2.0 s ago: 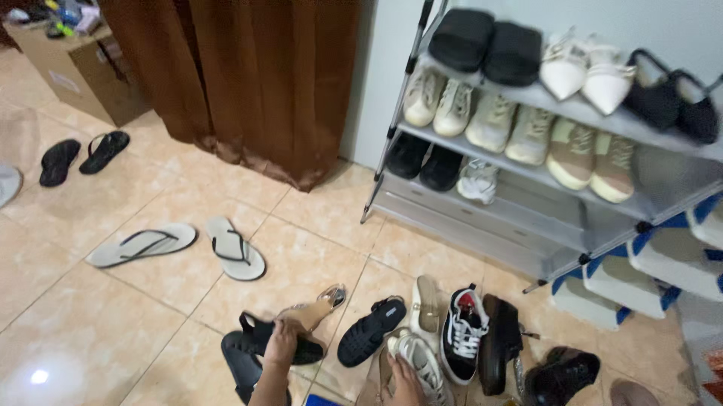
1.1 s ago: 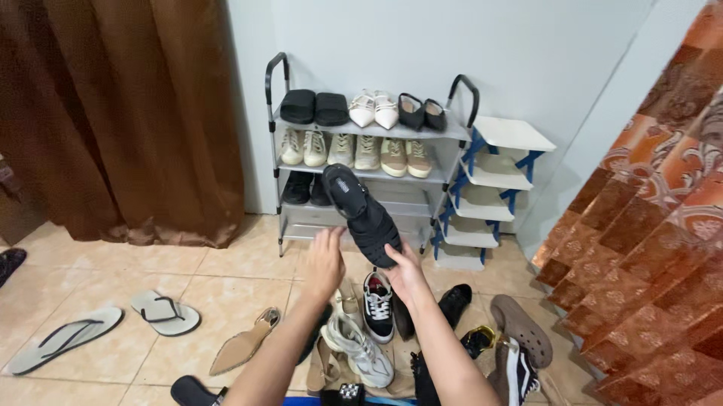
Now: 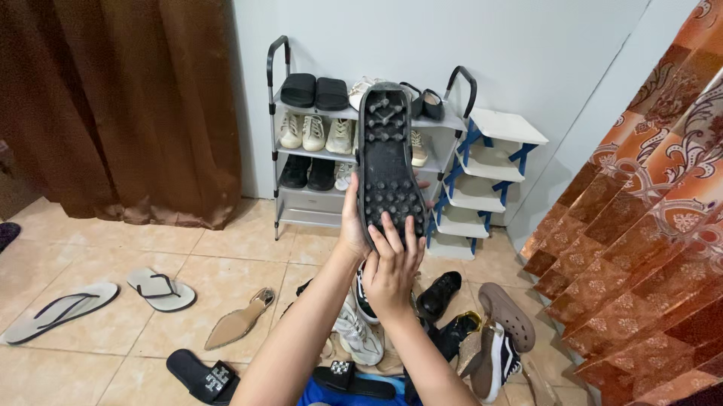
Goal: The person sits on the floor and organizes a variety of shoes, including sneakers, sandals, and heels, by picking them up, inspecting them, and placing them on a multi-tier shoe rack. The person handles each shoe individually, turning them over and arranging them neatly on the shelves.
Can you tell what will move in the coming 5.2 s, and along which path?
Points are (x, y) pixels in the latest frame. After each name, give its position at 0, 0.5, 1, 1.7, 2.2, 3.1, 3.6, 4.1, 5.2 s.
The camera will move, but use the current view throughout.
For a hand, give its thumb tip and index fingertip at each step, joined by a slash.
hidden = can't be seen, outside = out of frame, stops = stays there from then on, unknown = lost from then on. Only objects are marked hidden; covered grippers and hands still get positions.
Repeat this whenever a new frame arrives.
black strappy fisherman sandal: (387, 167) (383, 173) (361, 205) (302, 313) stops
black slide with jeweled buckle: (203, 377) (203, 377) (203, 377) (203, 377) (212, 370) (348, 226) (418, 201) (470, 187) (287, 300)
left hand: (351, 173)/(410, 171) (348, 177)/(407, 173) (342, 225)/(342, 223) (269, 356)/(263, 356) (233, 382)/(218, 379) (329, 237)/(336, 233) (407, 210)/(411, 206) (460, 194)/(476, 177) (293, 295)/(280, 297)
right hand: (376, 247)/(375, 228) (373, 251)/(371, 232) (353, 255)/(372, 236) (318, 328)/(318, 327) (338, 334)/(342, 325) (358, 253)/(353, 246) (417, 248)/(440, 223) (469, 251)/(475, 224) (327, 322)/(321, 319)

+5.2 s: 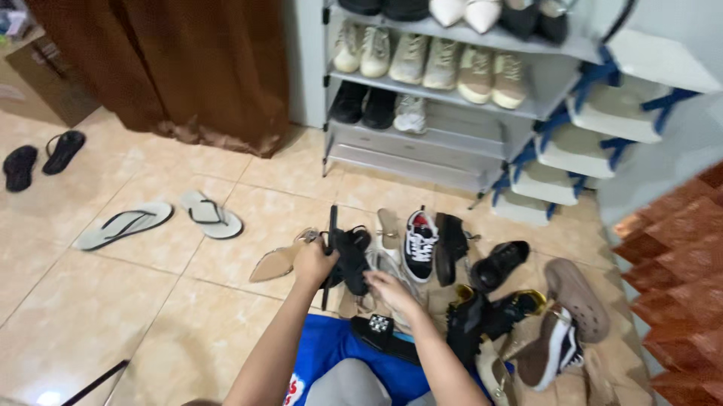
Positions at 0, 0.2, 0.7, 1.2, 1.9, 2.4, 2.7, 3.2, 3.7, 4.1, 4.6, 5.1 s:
black slide with jeweled buckle: (330, 257) (299, 269) (273, 296) stops
white chunky sneaker: (387, 271) (387, 271) (386, 289) (408, 232) (502, 162) (563, 173) (564, 185) (592, 176) (492, 198) (438, 185) (436, 142) (435, 135)
left hand: (337, 251)/(323, 250) (315, 259)/(302, 258) (359, 300)/(355, 301) (396, 266)/(380, 249) (452, 160)/(489, 161) (463, 158)/(545, 152) (497, 169)/(515, 161) (591, 265)/(561, 188) (503, 234)/(449, 183) (434, 215)/(410, 194) (430, 178)/(413, 165) (429, 164)/(416, 156)
right hand: (372, 279)/(365, 273) (389, 292)/(382, 282) (394, 287)/(405, 284) (428, 238)/(430, 239) (484, 228)/(528, 191) (489, 275)/(521, 242) (516, 251)/(616, 221) (567, 225)/(540, 201) (497, 230)/(501, 207) (441, 212)/(454, 200) (443, 187)/(453, 183) (441, 179)/(437, 181)

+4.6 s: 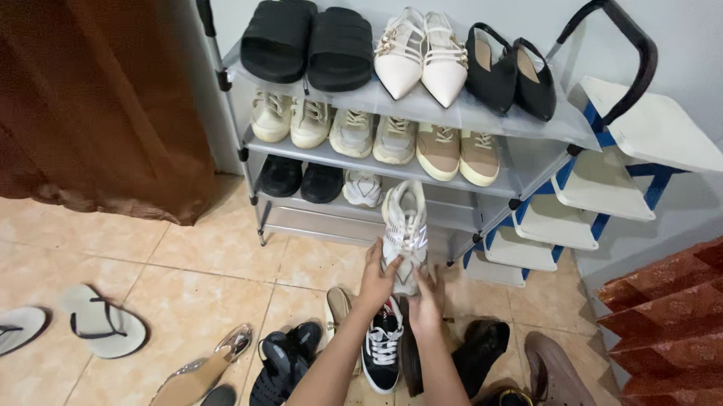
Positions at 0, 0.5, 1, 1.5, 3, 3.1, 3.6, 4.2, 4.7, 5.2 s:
white chunky sneaker: (404, 235) (404, 217) (403, 191) (402, 194) (412, 208) stops
left hand: (399, 259)/(378, 238) (398, 235)/(382, 221) (405, 225)/(391, 208) (413, 232)/(397, 210) outside outside outside outside outside outside/(334, 384)
right hand: (417, 274)/(428, 261) (414, 255)/(408, 252) (413, 206)/(409, 208) (413, 208)/(412, 215) outside outside outside outside outside outside

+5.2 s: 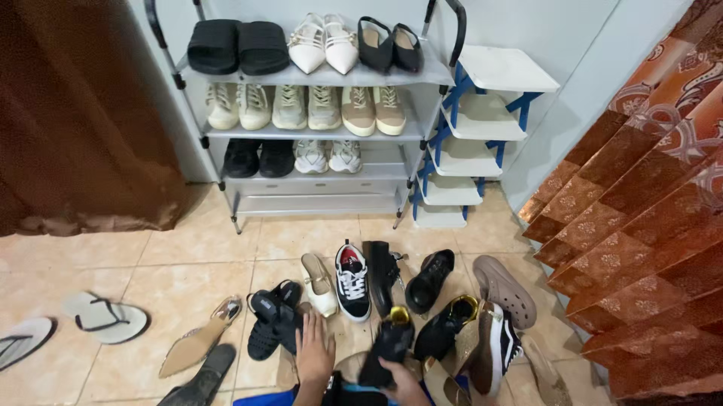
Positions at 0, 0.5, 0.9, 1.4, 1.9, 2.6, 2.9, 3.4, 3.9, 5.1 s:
black soccer cleat with yellow lining: (387, 350) (362, 233) (378, 249) (314, 337) (312, 341) (389, 244) (363, 262) (352, 255) (380, 199) (377, 170)
left hand: (332, 337)/(316, 313) (363, 257)/(329, 231) (349, 256)/(360, 204) (264, 300)/(388, 232) (265, 292)/(375, 231) (423, 349)/(346, 276) (414, 340)/(336, 286) (357, 262)/(349, 253) (383, 227)/(364, 218) (375, 209)/(371, 199)
right hand: (372, 385)/(374, 350) (359, 277)/(370, 254) (332, 352)/(388, 306) outside/(327, 392) outside (423, 297)/(413, 244) (413, 297)/(398, 252) (384, 290)/(381, 276) (393, 244)/(393, 241) (385, 178)/(390, 182)

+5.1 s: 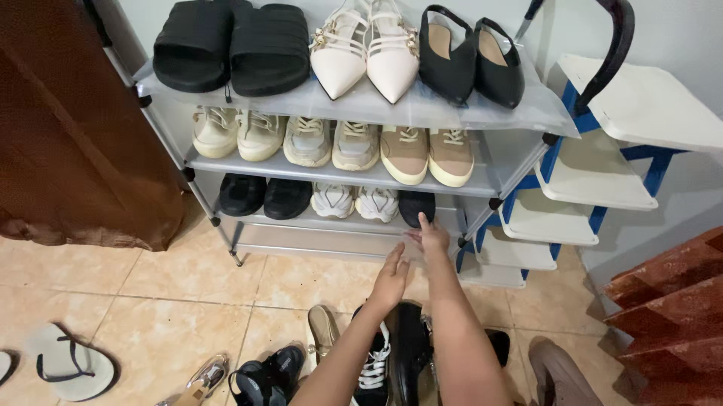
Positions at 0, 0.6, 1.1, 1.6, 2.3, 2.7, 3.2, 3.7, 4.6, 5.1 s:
left hand: (406, 262)/(402, 244) (358, 349)/(339, 326) outside/(304, 390) outside outside outside outside outside outside outside
right hand: (424, 213)/(429, 216) (390, 351)/(413, 322) outside outside outside outside outside outside outside outside

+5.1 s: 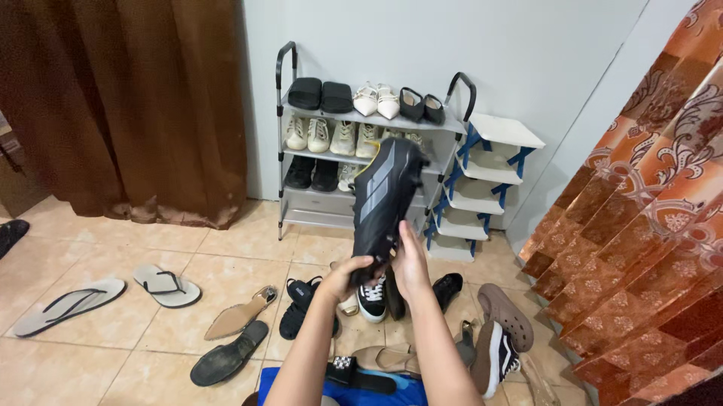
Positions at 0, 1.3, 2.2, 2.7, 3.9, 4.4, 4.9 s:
black soccer cleat with yellow lining: (396, 183) (396, 183) (396, 183) (396, 183) (401, 200) (399, 203) (411, 207)
black soccer cleat with yellow lining: (384, 206) (383, 217) (383, 217) (408, 211) (386, 216) (383, 215) (394, 220)
left hand: (370, 257)/(380, 256) (398, 261)/(354, 239) (385, 240)/(370, 236) (410, 225)/(396, 220) (385, 235)/(373, 227) (384, 234)/(370, 227) (394, 238)/(379, 231)
right hand: (406, 224)/(393, 213) (397, 251)/(399, 237) (394, 232)/(398, 225) (418, 220)/(420, 216) (406, 215)/(401, 219) (398, 209)/(398, 214) (412, 222)/(417, 223)

